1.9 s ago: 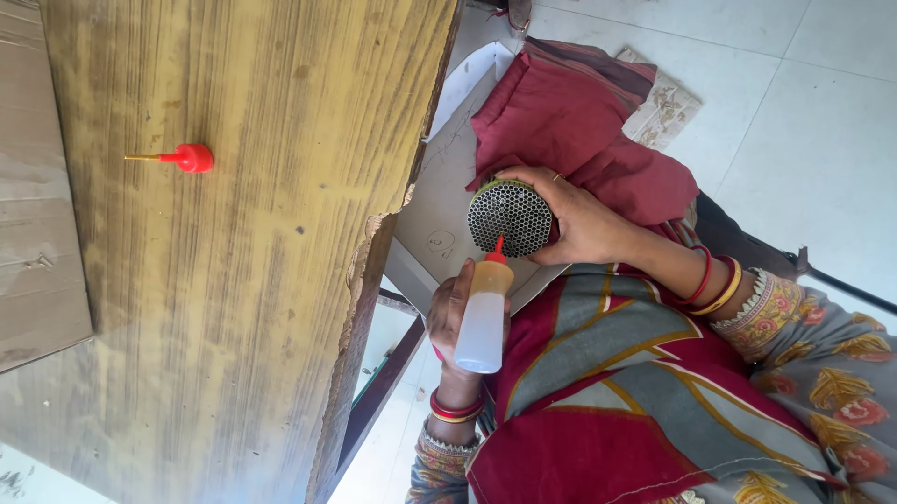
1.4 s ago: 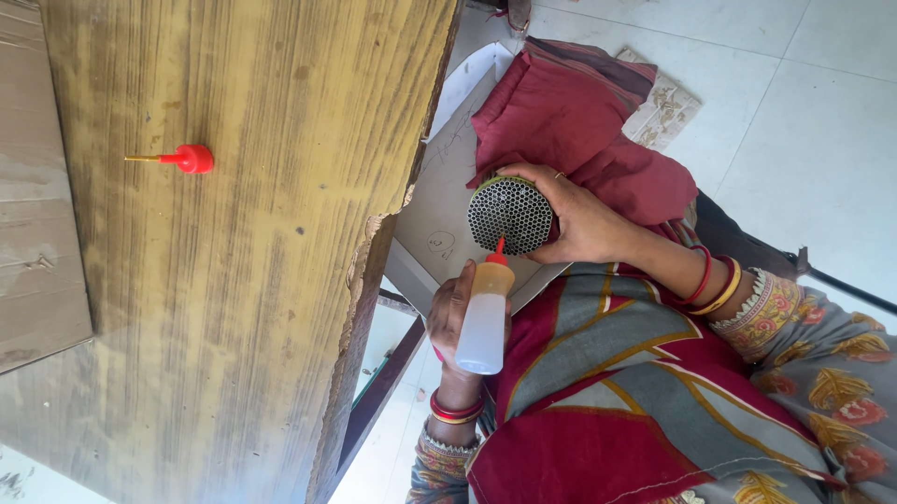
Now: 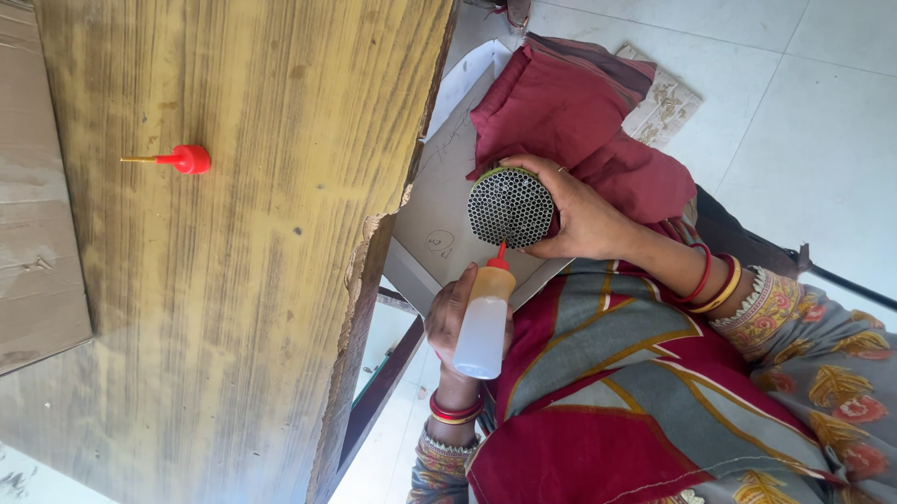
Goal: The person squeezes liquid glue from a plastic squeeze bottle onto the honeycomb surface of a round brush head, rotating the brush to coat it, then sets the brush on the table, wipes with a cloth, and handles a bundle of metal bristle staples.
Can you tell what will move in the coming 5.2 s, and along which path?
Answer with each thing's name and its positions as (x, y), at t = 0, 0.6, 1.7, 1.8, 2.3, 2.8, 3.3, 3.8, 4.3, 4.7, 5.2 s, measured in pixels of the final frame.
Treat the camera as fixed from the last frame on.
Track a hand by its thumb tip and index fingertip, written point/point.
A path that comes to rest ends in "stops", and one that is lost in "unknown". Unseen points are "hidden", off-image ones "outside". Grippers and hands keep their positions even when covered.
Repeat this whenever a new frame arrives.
plastic squeeze glue bottle with red nozzle: (485, 316) (486, 318) (467, 310) (466, 308) (469, 307) (472, 309) stops
round honeycomb brush head: (510, 207) (510, 205) (503, 233) (504, 233) (505, 232) (504, 230) (502, 227) (502, 225) (501, 222) stops
left hand: (508, 299)/(485, 284) (508, 298)/(484, 288) (491, 290)/(441, 264) (491, 289)/(440, 263) (494, 288)/(452, 265) (499, 292)/(466, 271) (499, 290)/(464, 269) (500, 288)/(460, 265) (500, 287)/(460, 266) (499, 290)/(470, 273) (498, 292)/(470, 275)
right hand: (525, 254)/(507, 161) (524, 250)/(509, 158) (529, 265)/(488, 192) (528, 265)/(490, 195) (528, 264)/(491, 192) (529, 264)/(490, 189) (526, 263)/(490, 186) (524, 260)/(491, 183) (524, 259)/(490, 180) stops

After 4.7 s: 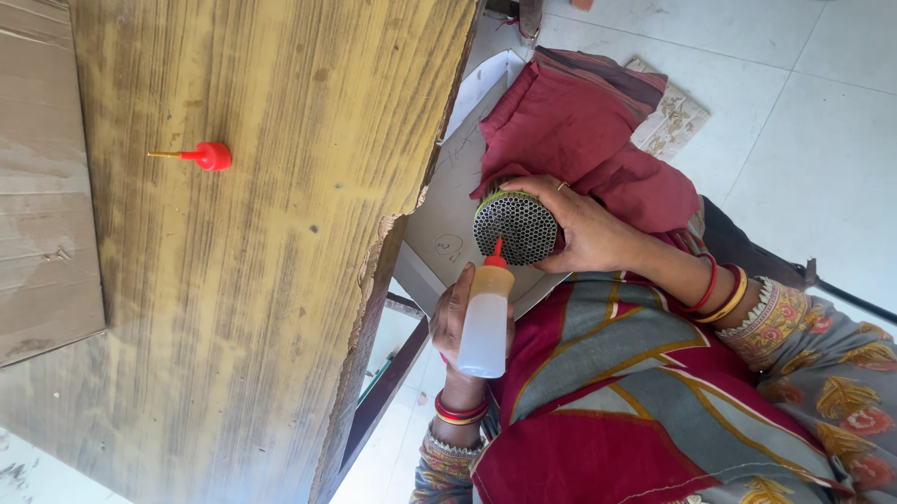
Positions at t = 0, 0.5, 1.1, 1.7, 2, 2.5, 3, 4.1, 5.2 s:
plastic squeeze glue bottle with red nozzle: (486, 314) (486, 315) (487, 315) (489, 314) (488, 318) (488, 320) (489, 322) (486, 326) (446, 295)
left hand: (510, 297)/(482, 279) (509, 298)/(482, 281) (511, 298)/(477, 278) (513, 296)/(477, 277) (512, 302)/(478, 277) (514, 305)/(486, 285) (511, 307)/(483, 284) (509, 309)/(490, 295) (470, 284)/(446, 260)
right hand: (533, 265)/(507, 186) (533, 265)/(508, 184) (533, 263)/(509, 181) (534, 260)/(511, 178) (531, 260)/(512, 176) (532, 261)/(516, 173) (532, 259)/(518, 172) (533, 257)/(523, 166) (527, 272)/(509, 184)

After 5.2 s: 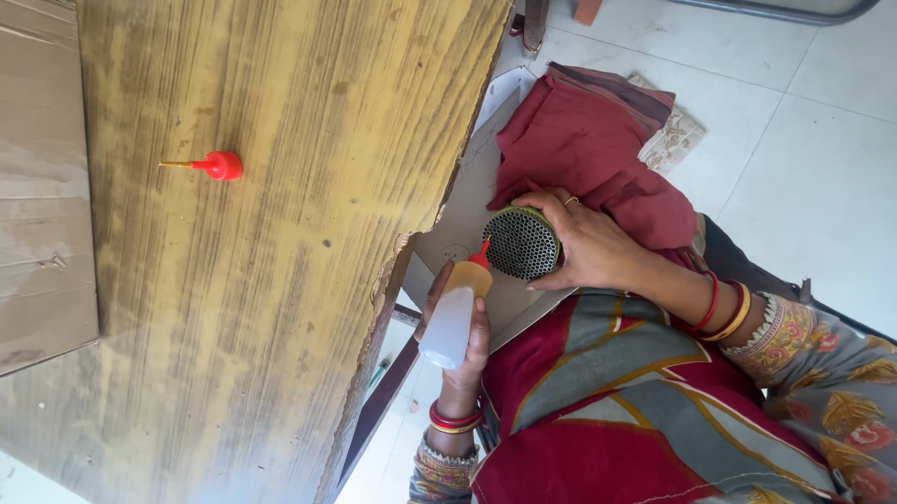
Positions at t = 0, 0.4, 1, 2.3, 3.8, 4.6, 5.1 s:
plastic squeeze glue bottle with red nozzle: (455, 308) (471, 300) (474, 305) (480, 304) (482, 304) (457, 299) (490, 315)
left hand: (480, 298)/(456, 273) (494, 291)/(474, 271) (497, 296)/(475, 272) (502, 293)/(474, 270) (504, 293)/(474, 269) (480, 295)/(463, 269) (513, 304)/(479, 276)

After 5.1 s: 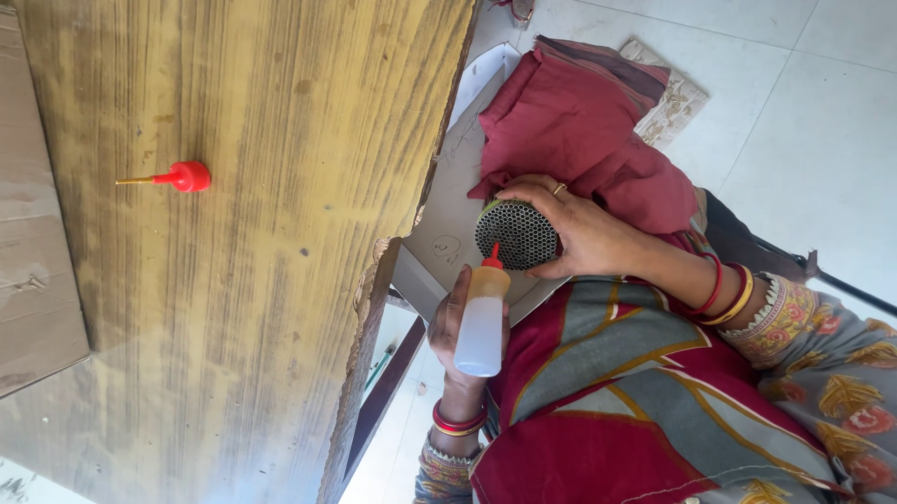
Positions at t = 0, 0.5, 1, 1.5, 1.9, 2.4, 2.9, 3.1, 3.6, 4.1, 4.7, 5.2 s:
plastic squeeze glue bottle with red nozzle: (484, 314) (486, 315) (486, 316) (487, 319) (487, 325) (488, 329) (487, 331) (491, 329) (489, 332) (488, 337) (489, 339) (465, 305)
left hand: (506, 299)/(468, 274) (507, 298)/(470, 272) (505, 298)/(477, 282) (507, 300)/(472, 276) (507, 308)/(474, 284) (510, 313)/(482, 293) (509, 314)/(483, 294) (509, 312)/(475, 287) (509, 314)/(473, 289) (510, 319)/(474, 292) (506, 322)/(474, 292) (488, 292)/(457, 270)

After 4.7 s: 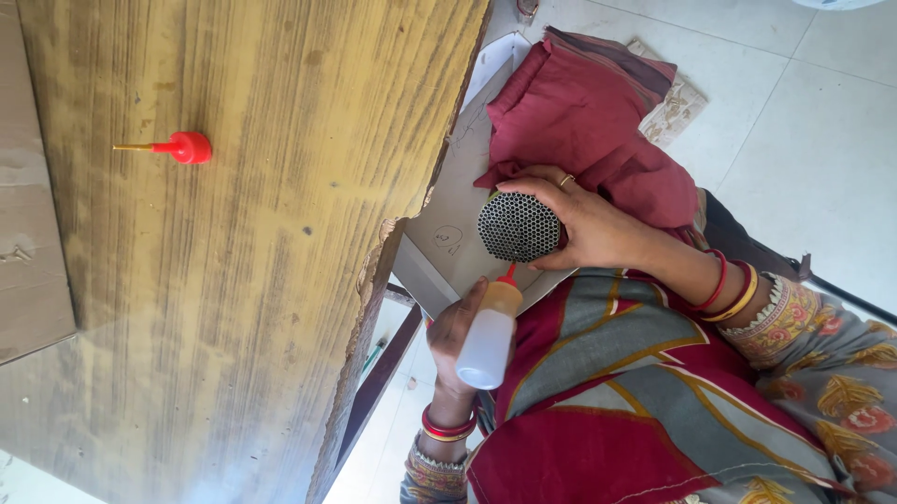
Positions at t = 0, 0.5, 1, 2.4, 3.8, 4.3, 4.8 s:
plastic squeeze glue bottle with red nozzle: (491, 329) (468, 294) (474, 300) (482, 301) (485, 303) stops
left hand: (508, 314)/(479, 281) (493, 283)/(464, 258) (495, 288)/(480, 273) (505, 287)/(470, 266) (506, 289)/(482, 272) (509, 293)/(477, 270) (510, 295)/(474, 266)

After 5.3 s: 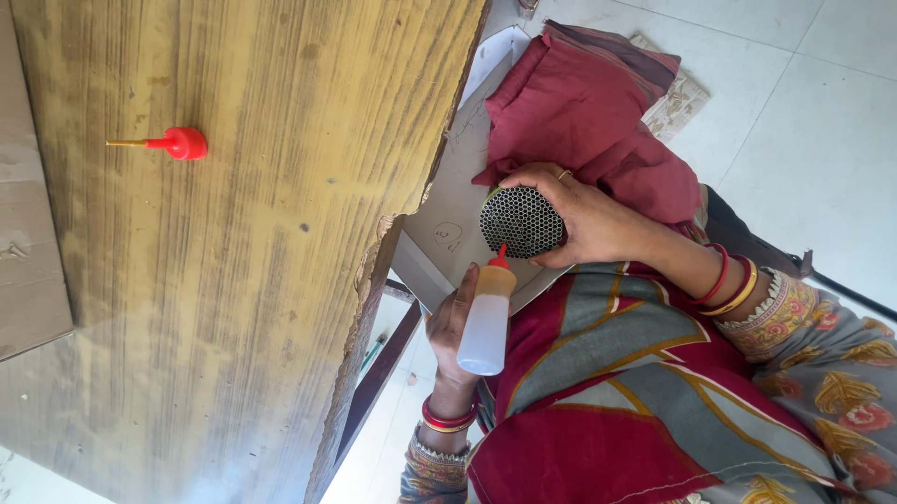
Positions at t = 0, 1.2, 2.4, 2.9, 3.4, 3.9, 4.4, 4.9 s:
plastic squeeze glue bottle with red nozzle: (488, 314) (486, 325) (451, 304) (467, 291) (471, 296) (473, 298) (476, 293) (470, 306)
left hand: (507, 298)/(474, 269) (510, 311)/(482, 290) (477, 291)/(449, 263) (487, 278)/(457, 261) (492, 281)/(463, 272) (495, 284)/(466, 265) (497, 279)/(464, 259) (497, 294)/(467, 271)

